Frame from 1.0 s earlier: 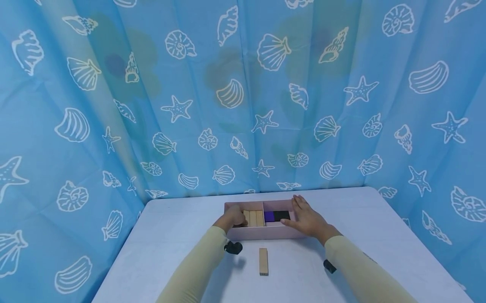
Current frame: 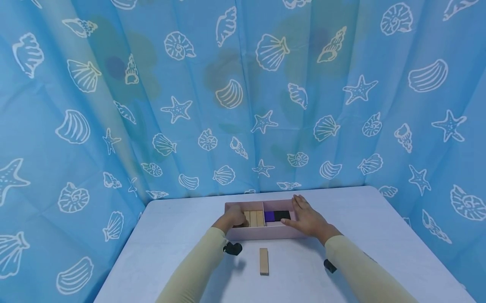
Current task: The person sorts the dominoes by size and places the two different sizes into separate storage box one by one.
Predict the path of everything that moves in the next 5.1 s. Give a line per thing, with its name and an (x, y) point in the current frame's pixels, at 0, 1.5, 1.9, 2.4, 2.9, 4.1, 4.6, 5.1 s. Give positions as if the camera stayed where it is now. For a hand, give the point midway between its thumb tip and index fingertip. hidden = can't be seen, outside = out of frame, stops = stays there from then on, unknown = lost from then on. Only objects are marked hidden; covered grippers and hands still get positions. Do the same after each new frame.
left hand: (251, 218) (259, 212) (260, 218) (262, 233) (266, 250) (267, 254) (265, 248) (265, 248)

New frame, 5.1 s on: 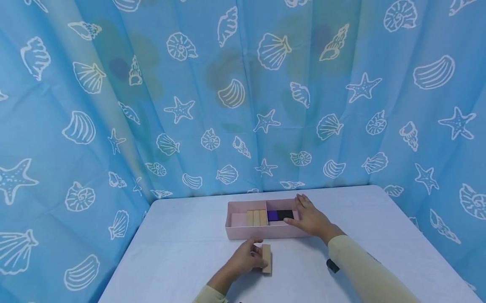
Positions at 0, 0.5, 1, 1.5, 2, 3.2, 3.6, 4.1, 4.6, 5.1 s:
plain wooden domino block: (267, 258) (260, 250) (254, 248) (247, 239) (241, 225) (247, 211) (247, 214) (244, 216) stops
left hand: (268, 248) (263, 243) (257, 241) (250, 231) (244, 217) (249, 206) (247, 206) (245, 209) (245, 217) (246, 214)

